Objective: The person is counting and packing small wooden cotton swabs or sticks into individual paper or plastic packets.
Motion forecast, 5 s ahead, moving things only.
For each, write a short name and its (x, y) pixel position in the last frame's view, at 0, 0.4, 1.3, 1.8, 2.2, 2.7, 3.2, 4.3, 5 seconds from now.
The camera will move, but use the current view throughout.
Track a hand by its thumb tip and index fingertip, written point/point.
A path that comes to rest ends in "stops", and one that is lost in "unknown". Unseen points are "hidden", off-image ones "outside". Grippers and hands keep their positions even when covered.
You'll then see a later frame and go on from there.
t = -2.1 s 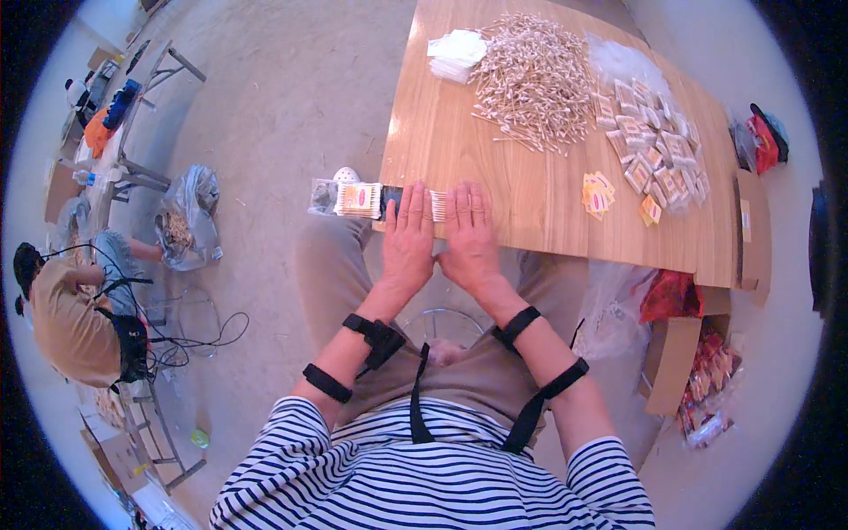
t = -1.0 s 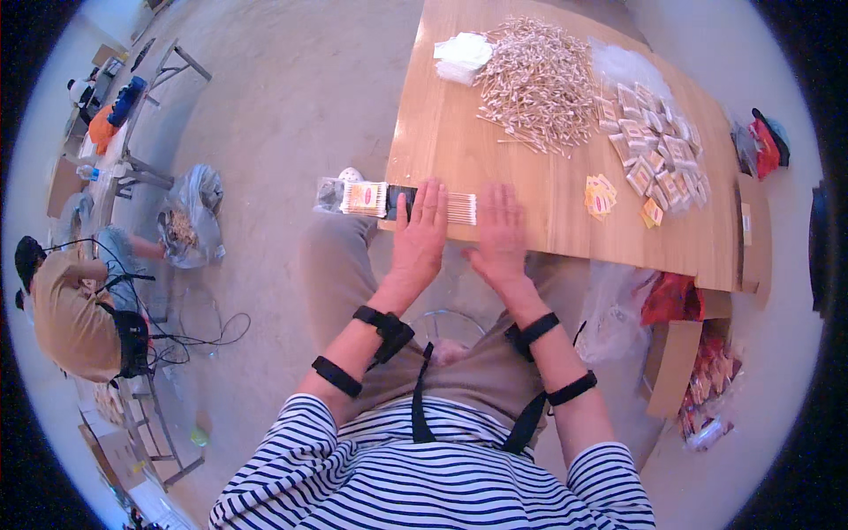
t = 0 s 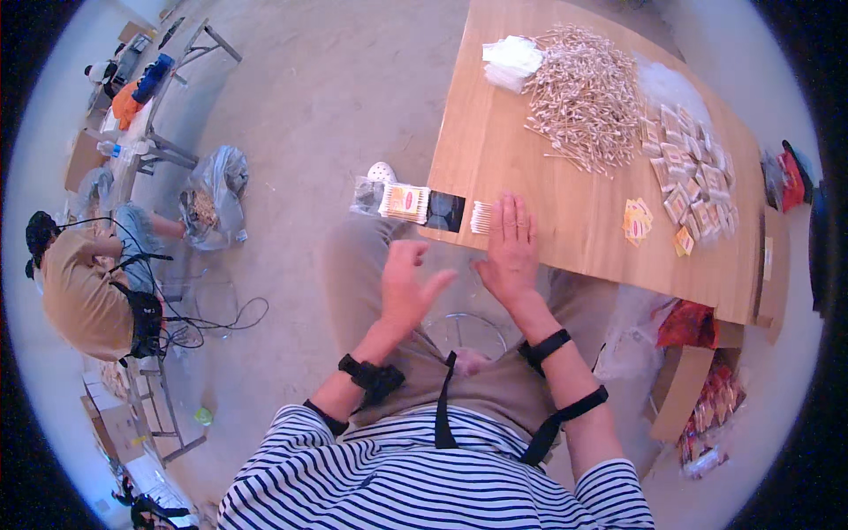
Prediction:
row of wooden cotton swabs: (485, 217) (484, 221) (429, 210) (441, 209) (435, 209) (431, 209) (435, 210) hidden hidden
left hand: (446, 270)/(425, 245) (392, 190)/(396, 193) (391, 192)/(395, 193) (392, 187)/(392, 189) (394, 187)/(393, 188) (375, 184)/(381, 187) (381, 186)/(385, 187) stops
right hand: (481, 264)/(498, 204) (477, 267)/(499, 206) (418, 251)/(440, 193) (442, 252)/(474, 187) (420, 254)/(451, 188) (431, 254)/(459, 193) (429, 252)/(446, 193) (425, 249)/(438, 194) (434, 252)/(436, 185)

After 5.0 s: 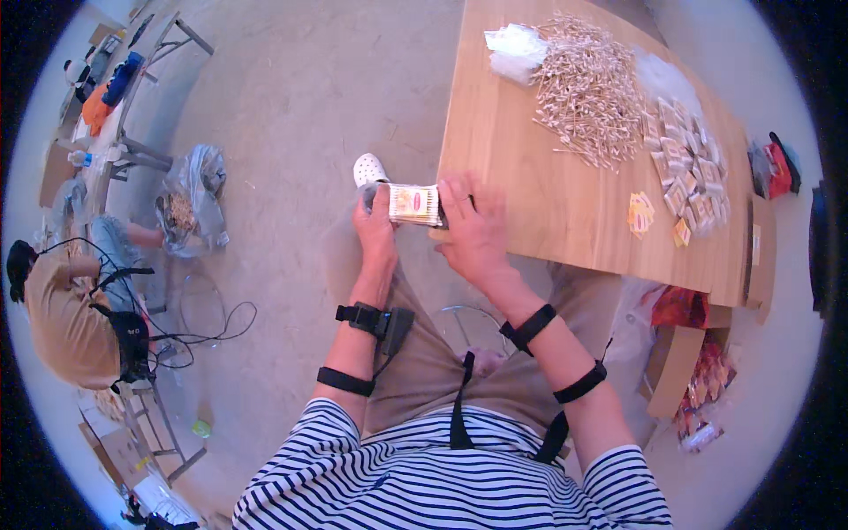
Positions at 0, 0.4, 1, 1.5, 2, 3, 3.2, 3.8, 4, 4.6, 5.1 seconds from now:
clear packet of cotton swabs with yellow label: (412, 203) (411, 203) (412, 204) (408, 203) (412, 203) (407, 201) (402, 202) (392, 203) (385, 203) (327, 204) (331, 236)
left hand: (381, 186)/(383, 184) (379, 184)/(383, 183) (379, 184)/(385, 186) (391, 195)/(395, 191) (414, 191)/(409, 189) (397, 183)/(395, 185) (400, 186)/(400, 186) (398, 188)/(399, 186) (391, 187)/(391, 185) (330, 189)/(341, 183) (337, 218)/(353, 210)
right hand: (440, 251)/(443, 181) (432, 254)/(441, 181) (428, 248)/(444, 185) (424, 249)/(441, 181) (432, 232)/(445, 181) (430, 243)/(437, 192) (427, 238)/(433, 191) (418, 233)/(421, 192) (414, 232)/(412, 190) (366, 232)/(351, 186) (391, 235)/(394, 203)

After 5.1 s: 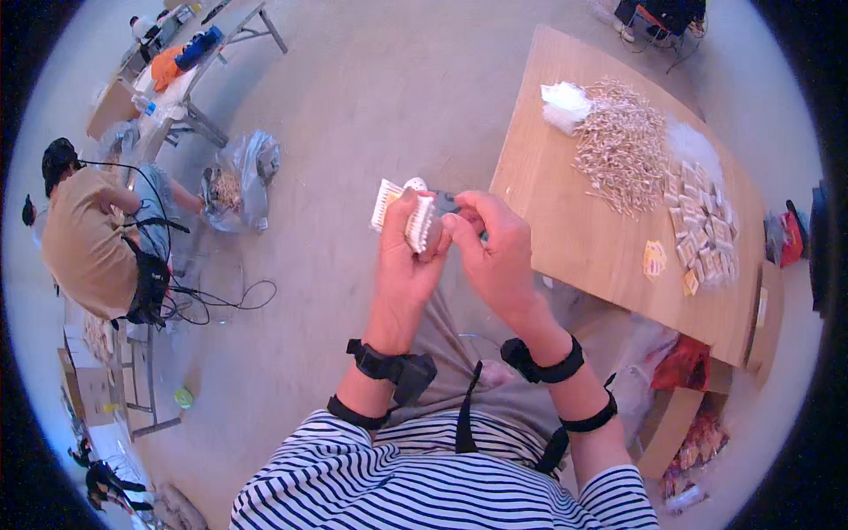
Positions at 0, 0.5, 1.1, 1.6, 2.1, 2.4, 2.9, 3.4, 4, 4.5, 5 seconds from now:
clear packet of cotton swabs with yellow label: (403, 213) (471, 238) (484, 235) (486, 241) (491, 243) (495, 246) (519, 246) (527, 286) (521, 298) (514, 308) (579, 251)
left hand: (412, 200)/(425, 199) (474, 222)/(489, 224) (493, 216)/(502, 218) (494, 222)/(507, 222) (507, 223)/(517, 221) (504, 225)/(517, 220) (499, 238)/(499, 214) (531, 298)/(534, 278) (531, 304)/(531, 289) (523, 315)/(526, 301) (486, 282)/(482, 269)
right hand: (453, 223)/(461, 198) (518, 245)/(523, 250) (511, 269)/(510, 273) (523, 271)/(520, 287) (528, 249)/(521, 259) (536, 245)/(528, 251) (564, 242)/(561, 248) (554, 275)/(557, 274) (544, 276)/(551, 277) (526, 285)/(534, 287) (584, 238)/(586, 238)

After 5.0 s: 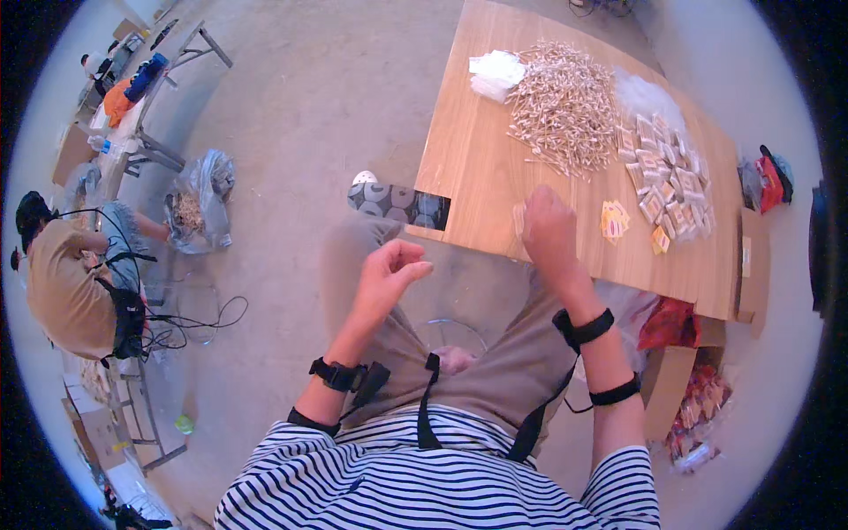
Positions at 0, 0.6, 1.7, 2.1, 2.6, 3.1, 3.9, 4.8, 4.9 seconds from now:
clear packet of cotton swabs with yellow label: (522, 221) (511, 213) (471, 269) (458, 251) (459, 249) (463, 271) (466, 275) (475, 281) (475, 280)
left hand: (426, 268)/(422, 255) (436, 260)/(431, 248) (473, 275)/(465, 269) (454, 255)/(450, 255) (452, 260)/(446, 237) (445, 250)/(438, 215) (469, 267)/(470, 249) (472, 294)/(475, 276) (472, 294)/(474, 276)
right hand: (525, 207)/(527, 206) (515, 194)/(516, 189) (495, 232)/(496, 243) (504, 228)/(503, 245) (504, 254)/(513, 258) (495, 270)/(500, 265) (483, 280)/(487, 274) (498, 256)/(505, 254) (496, 256)/(504, 256)

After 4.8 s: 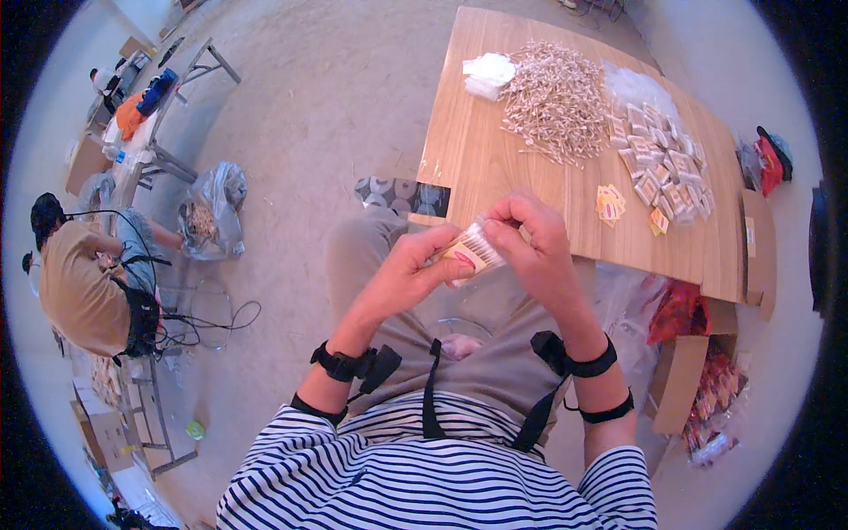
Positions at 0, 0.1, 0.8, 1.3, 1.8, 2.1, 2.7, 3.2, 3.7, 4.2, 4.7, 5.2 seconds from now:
clear packet of cotton swabs with yellow label: (472, 253) (472, 253) (466, 261) (467, 258) (469, 262) (470, 264) (502, 204) (503, 224) (497, 251) (483, 249) (458, 210) (451, 227)
left hand: (469, 266)/(472, 252) (470, 266)/(472, 252) (467, 274)/(471, 254) (468, 268)/(472, 257) (471, 268)/(474, 259) (466, 275)/(469, 263) (436, 273)/(433, 264) (452, 237)/(455, 214) (469, 241)/(479, 228) (488, 292)/(470, 224) (445, 255)/(426, 206) (398, 223)/(421, 212)
right hand: (490, 227)/(497, 225) (489, 227)/(497, 228) (478, 231)/(487, 236) (479, 234)/(491, 241) (482, 233)/(490, 244) (483, 240)/(490, 242) (504, 195)/(505, 196) (525, 197)/(520, 200) (513, 224)/(502, 226) (502, 216)/(492, 216) (500, 178)/(486, 192) (491, 187)/(486, 205)

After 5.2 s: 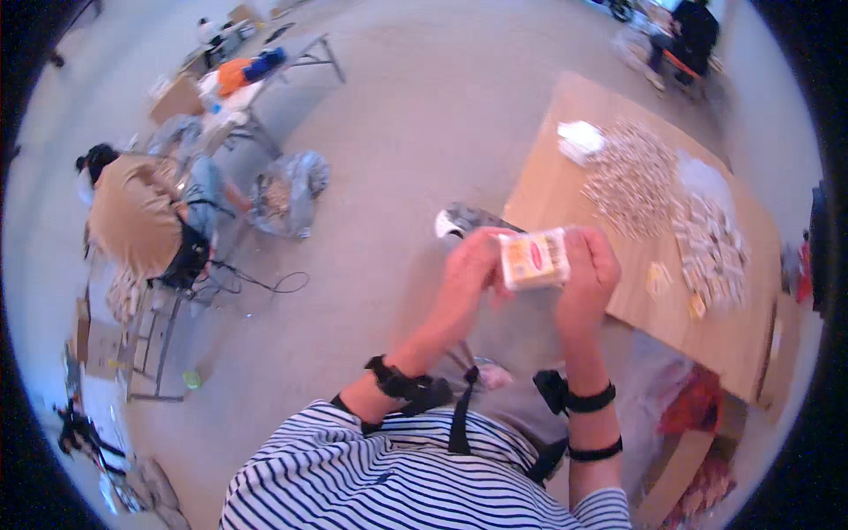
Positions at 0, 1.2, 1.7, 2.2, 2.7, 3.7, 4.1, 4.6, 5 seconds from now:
clear packet of cotton swabs with yellow label: (534, 258) (534, 256) (519, 268) (518, 260) (507, 258) (528, 280) (529, 281) (539, 276) (540, 275)
left hand: (495, 242)/(512, 240) (527, 274)/(527, 225) (514, 272)/(520, 252) (511, 265)/(511, 252) (513, 268)/(512, 249) (523, 276)/(522, 263) (524, 280)/(527, 268) (523, 276)/(531, 254) (528, 290)/(534, 255)
right hand: (573, 234)/(565, 248) (564, 233)/(553, 237) (552, 240)/(546, 249) (536, 258)/(537, 263) (526, 273)/(532, 265) (543, 284)/(549, 255) (544, 284)/(550, 254) (559, 273)/(558, 255) (558, 271)/(559, 259)

